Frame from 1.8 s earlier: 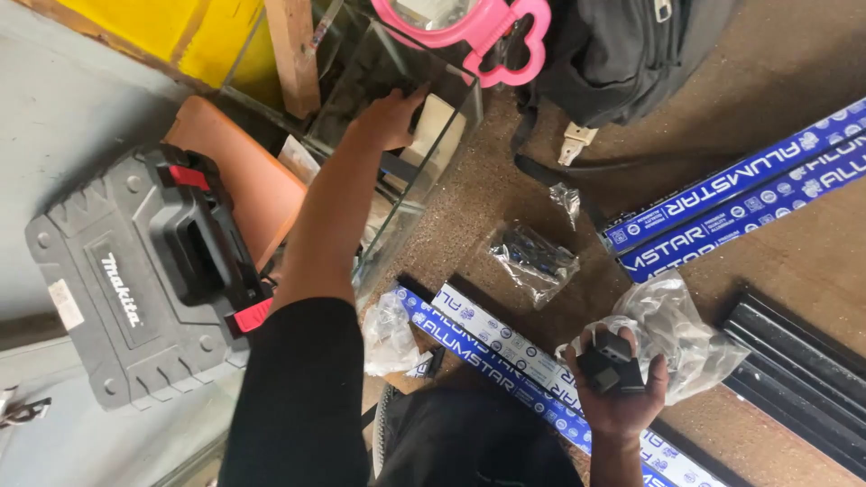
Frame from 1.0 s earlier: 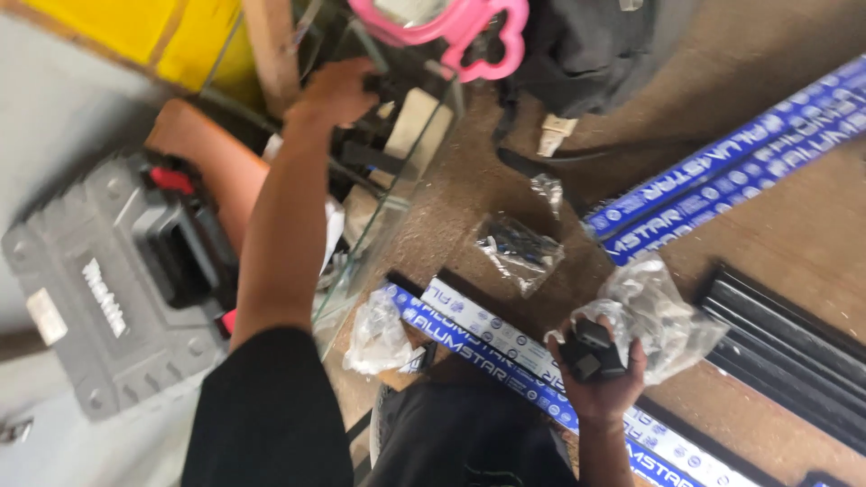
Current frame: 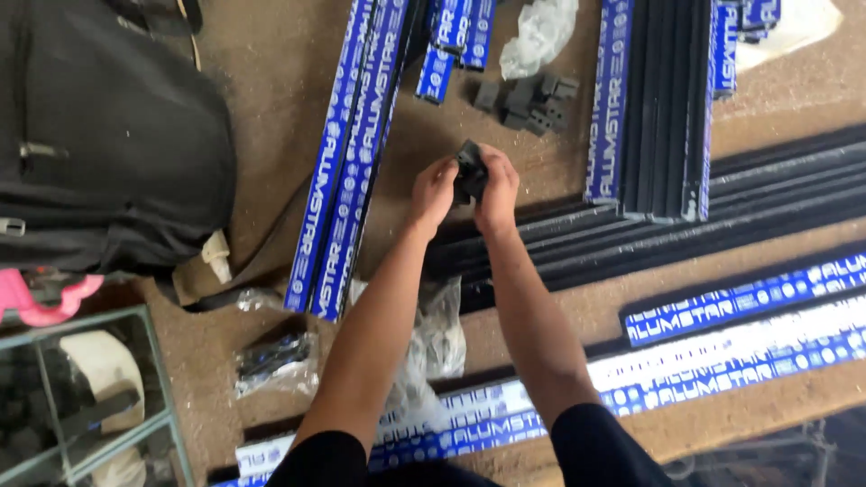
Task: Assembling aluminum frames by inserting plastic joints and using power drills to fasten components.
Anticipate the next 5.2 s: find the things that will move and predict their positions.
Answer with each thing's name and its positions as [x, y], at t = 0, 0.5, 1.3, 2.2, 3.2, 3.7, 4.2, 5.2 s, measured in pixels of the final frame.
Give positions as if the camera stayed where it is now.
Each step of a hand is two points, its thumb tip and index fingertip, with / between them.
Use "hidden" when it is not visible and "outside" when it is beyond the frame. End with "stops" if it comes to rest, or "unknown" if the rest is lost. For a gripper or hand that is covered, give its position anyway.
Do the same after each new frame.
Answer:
handful of black plastic joints: [470, 176] [474, 151] [458, 155] stops
black plastic joint: [464, 165] [471, 143] hidden hidden hidden hidden hidden hidden
black plastic joint: hidden hidden hidden hidden [22, 353] hidden hidden [403, 189]
left hand: [459, 159]/[459, 156] [479, 170]/[472, 121] outside [89, 338]/[91, 317] [6, 387]/outside [441, 238]/[409, 195] outside outside
right hand: [489, 150]/[481, 145] [500, 120]/[484, 108] [447, 356]/[442, 354] [432, 433]/[435, 433] [425, 395]/[424, 389] [448, 229]/[452, 212] [231, 308]/[224, 301] outside

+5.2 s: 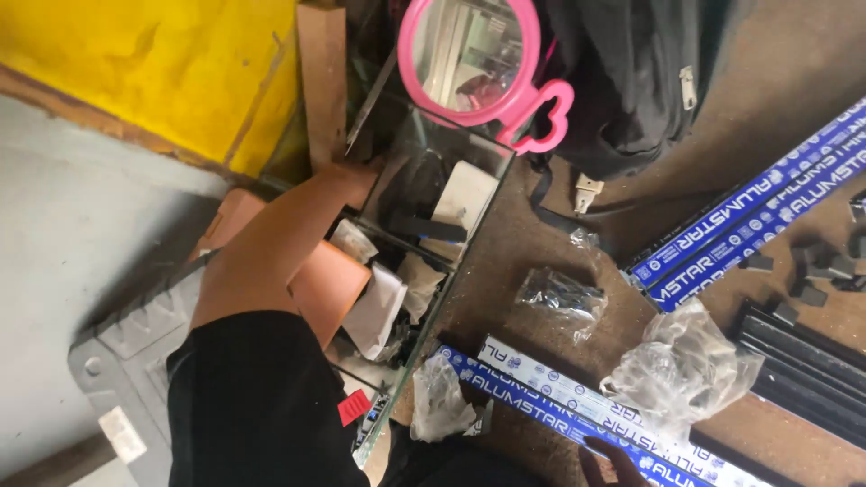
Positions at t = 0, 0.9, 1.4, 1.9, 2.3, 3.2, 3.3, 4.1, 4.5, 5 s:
handful of black plastic joints: hidden hidden hidden [357, 177] [338, 171] [798, 410] [864, 411] outside outside outside
left hand: [394, 197]/[400, 151] [385, 210]/[400, 150] [395, 198]/[392, 161] [377, 190]/[380, 152] [359, 188]/[359, 156] [762, 408]/[766, 371] [823, 408]/[837, 377] outside outside outside

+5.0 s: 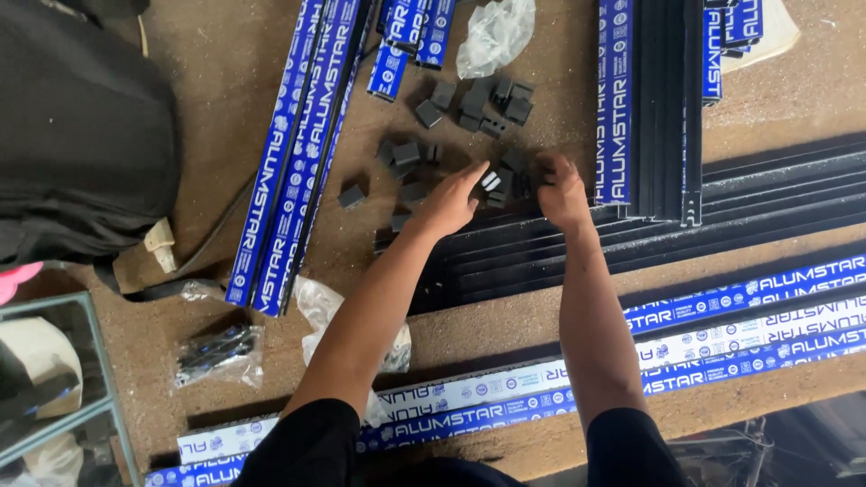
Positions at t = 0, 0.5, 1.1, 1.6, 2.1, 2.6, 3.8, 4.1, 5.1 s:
left hand: [473, 202]/[486, 161] [106, 394]/[107, 378] outside outside outside outside outside outside outside
right hand: [543, 189]/[537, 152] [473, 367]/[463, 350] [314, 475]/[306, 466] [308, 465]/[305, 462] [284, 467]/[285, 458] [287, 470]/[291, 457] [334, 454]/[336, 442] [338, 463]/[337, 449] [344, 437]/[341, 425]

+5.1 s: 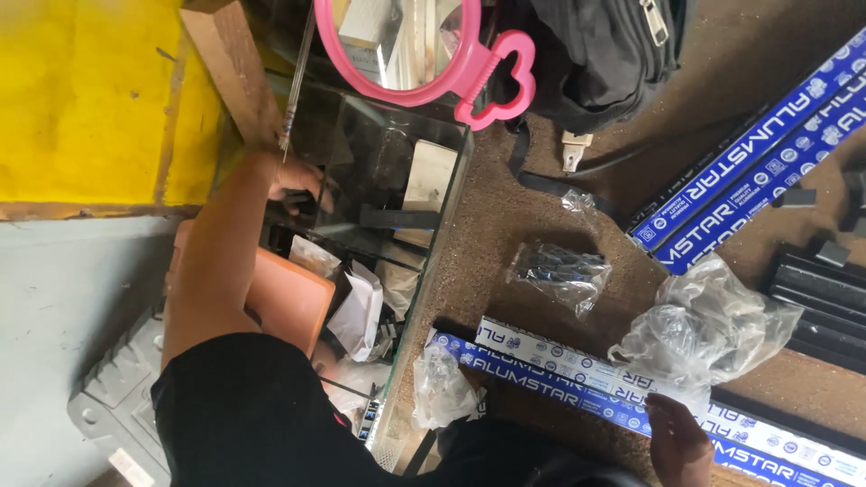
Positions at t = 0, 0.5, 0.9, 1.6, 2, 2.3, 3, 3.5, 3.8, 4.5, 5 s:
handful of black plastic joints: [300, 203] [286, 197] [256, 249] outside outside outside outside outside hidden hidden hidden
grey Makita tool case: [122, 406] [122, 406] [122, 406] [122, 406] [122, 406] [122, 406] [122, 406] [122, 406] [122, 406] [193, 471] outside
flat orange plastic case: [277, 291] [277, 291] [277, 291] [277, 291] [277, 291] [277, 291] [277, 291] [277, 291] [277, 291] [273, 277] [356, 297]
left hand: [331, 210]/[338, 203] [312, 207]/[325, 181] [276, 230]/[289, 204] outside outside outside outside outside outside outside/[197, 467] outside
right hand: [653, 410]/[651, 398] [653, 412]/[654, 401] [665, 421]/[664, 411] [806, 460]/[804, 452] outside outside outside outside [756, 454]/[766, 407] [291, 286]/[315, 272] [434, 269]/[440, 244]

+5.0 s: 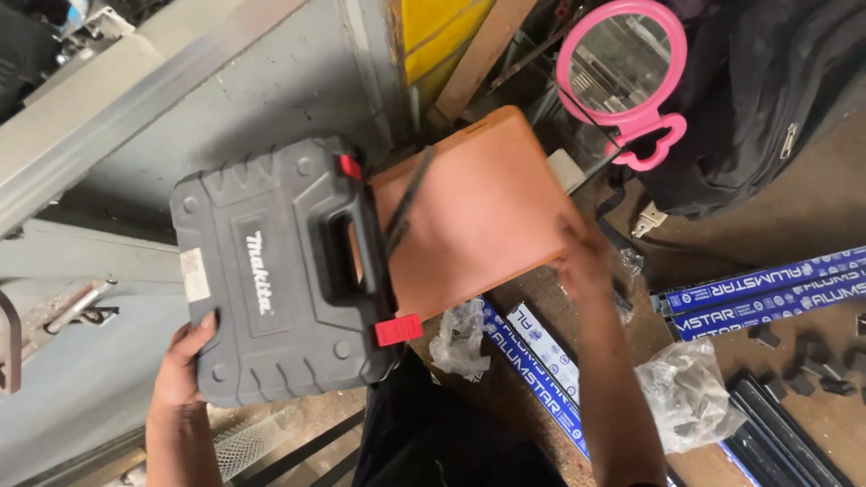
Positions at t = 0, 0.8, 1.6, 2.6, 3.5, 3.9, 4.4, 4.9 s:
grey Makita tool case: [284, 271] [314, 315] [316, 322] [331, 283] stops
flat orange plastic case: [474, 214] [595, 122] [590, 134] stops
flat black strip: hidden hidden hidden [496, 111] [474, 162] stops
left hand: [212, 317]/[237, 312] [245, 337]/[260, 330] [253, 329]/[227, 304] [404, 207]/[424, 167] [408, 220]/[442, 162] [419, 207]/[440, 165] [421, 197]/[432, 178] [430, 207]/[434, 175]
right hand: [557, 221]/[560, 213] [703, 112]/[705, 100] [405, 186]/[390, 153] [489, 138]/[495, 141] [508, 259]/[524, 239] [513, 273]/[522, 258] [505, 282]/[510, 264] [516, 304]/[517, 291]

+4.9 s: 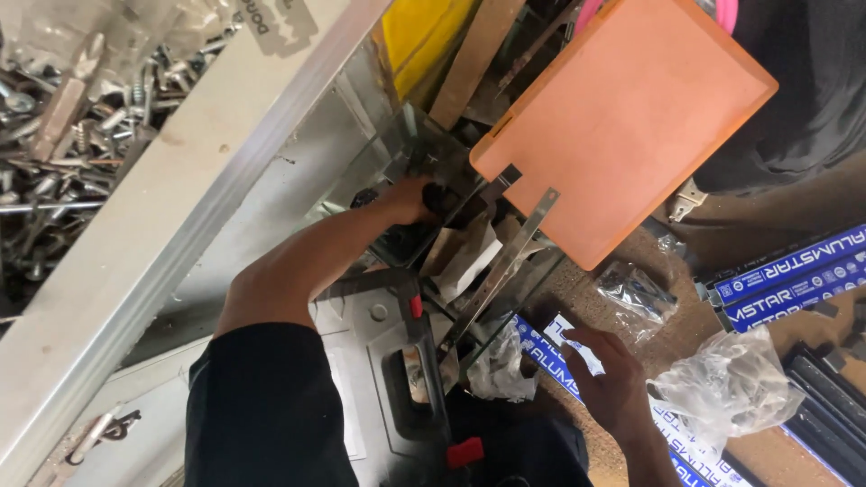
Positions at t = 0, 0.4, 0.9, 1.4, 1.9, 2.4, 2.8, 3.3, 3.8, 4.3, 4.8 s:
handful of black plastic joints: [436, 198] [416, 177] [337, 245] [319, 289] [310, 283] [595, 353] [836, 470] outside outside stops
handful of black plastic joints: hidden hidden hidden hidden [376, 206] [740, 343] outside outside stops
left hand: [443, 224]/[439, 181] [422, 200]/[417, 163] [368, 250]/[358, 204] [345, 293]/[343, 283] [343, 279]/[318, 243] [609, 361]/[596, 311] [842, 474]/[831, 444] outside outside [660, 370]/[663, 357] [674, 369]/[683, 357]
right hand: [566, 352]/[565, 335] [534, 327]/[530, 313] [386, 233]/[382, 239] [398, 255]/[403, 211] [381, 229]/[389, 198] [780, 358]/[755, 291] outside outside outside [835, 449]/[846, 446] [738, 389]/[764, 364]

